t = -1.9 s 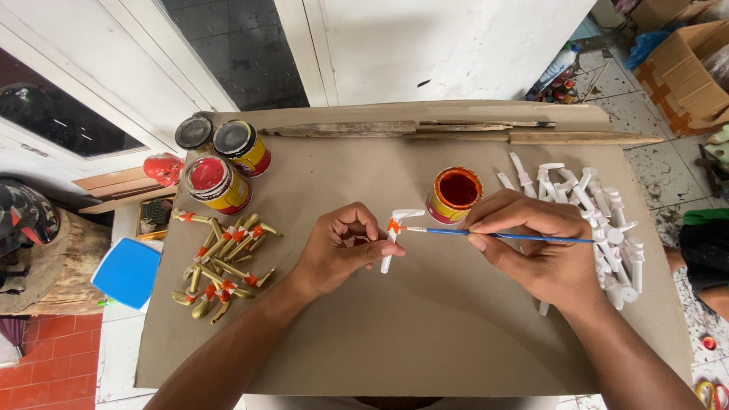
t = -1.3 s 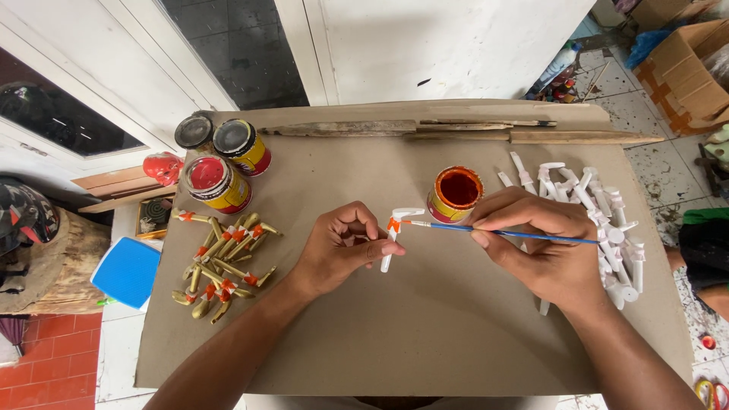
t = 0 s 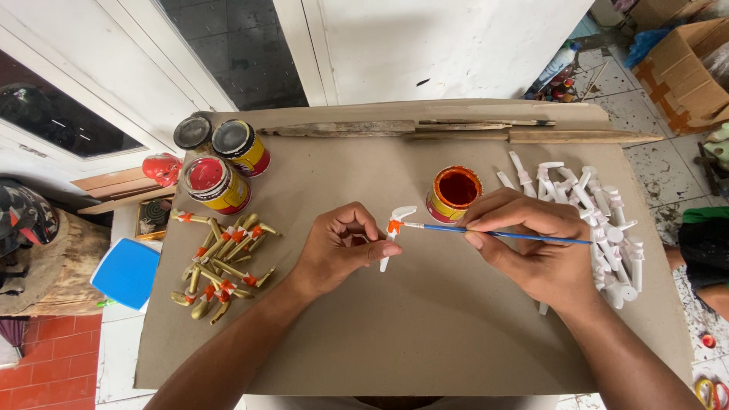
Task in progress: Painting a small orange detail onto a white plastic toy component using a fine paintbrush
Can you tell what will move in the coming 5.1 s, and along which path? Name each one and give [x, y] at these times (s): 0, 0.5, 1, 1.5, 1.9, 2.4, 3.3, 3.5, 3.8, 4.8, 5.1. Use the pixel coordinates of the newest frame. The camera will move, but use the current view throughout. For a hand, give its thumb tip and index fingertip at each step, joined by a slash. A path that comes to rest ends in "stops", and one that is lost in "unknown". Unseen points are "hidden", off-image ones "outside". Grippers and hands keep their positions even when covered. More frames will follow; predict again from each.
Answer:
white plastic toy limb with orange detail: [392, 232] [393, 233] [391, 232] [391, 232] [390, 232] [391, 233] [391, 234] [390, 232] [389, 227] [386, 217] [382, 214]
fine blue paintbrush: [496, 233] [494, 233] [495, 232] [501, 232] [496, 232] [501, 230] [504, 231] [504, 231] [505, 231] [521, 222] [512, 230]
right hand: [468, 238]/[473, 230] [466, 235]/[471, 229] [469, 236]/[472, 229] [474, 237]/[480, 229] [467, 238]/[472, 230] [475, 234]/[479, 229] [477, 236]/[482, 229] [480, 237]/[483, 229] [480, 235]/[483, 230] [507, 227]/[505, 220] [490, 236]/[493, 228]

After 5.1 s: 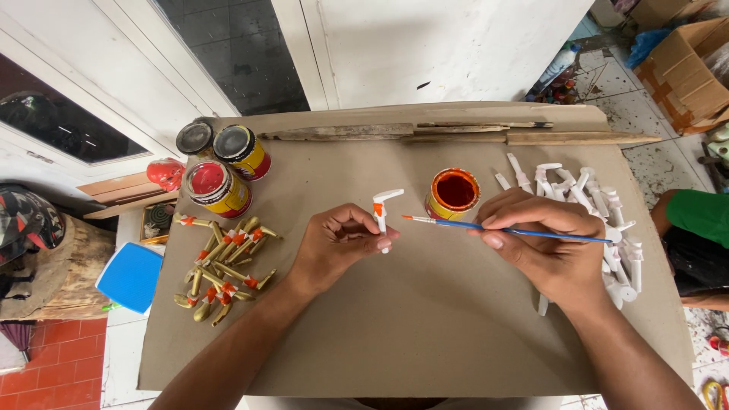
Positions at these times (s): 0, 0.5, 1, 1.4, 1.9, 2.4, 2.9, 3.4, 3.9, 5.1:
white plastic toy limb with orange detail: [380, 216] [381, 217] [385, 222] [391, 230] [393, 233] [397, 235] [395, 236] stops
fine blue paintbrush: [507, 230] [509, 232] [507, 233] [500, 237] [496, 239] stops
left hand: [387, 241]/[375, 236] [389, 245]/[374, 234] [388, 246]/[388, 231] [390, 252]/[390, 239] [396, 257]/[393, 248] [398, 259]/[396, 250] stops
right hand: [486, 237]/[488, 229] [485, 241]/[490, 231] [483, 242]/[487, 231] [475, 244]/[478, 234] [472, 248]/[476, 237] [473, 245]/[476, 235] [468, 241]/[473, 236] stops

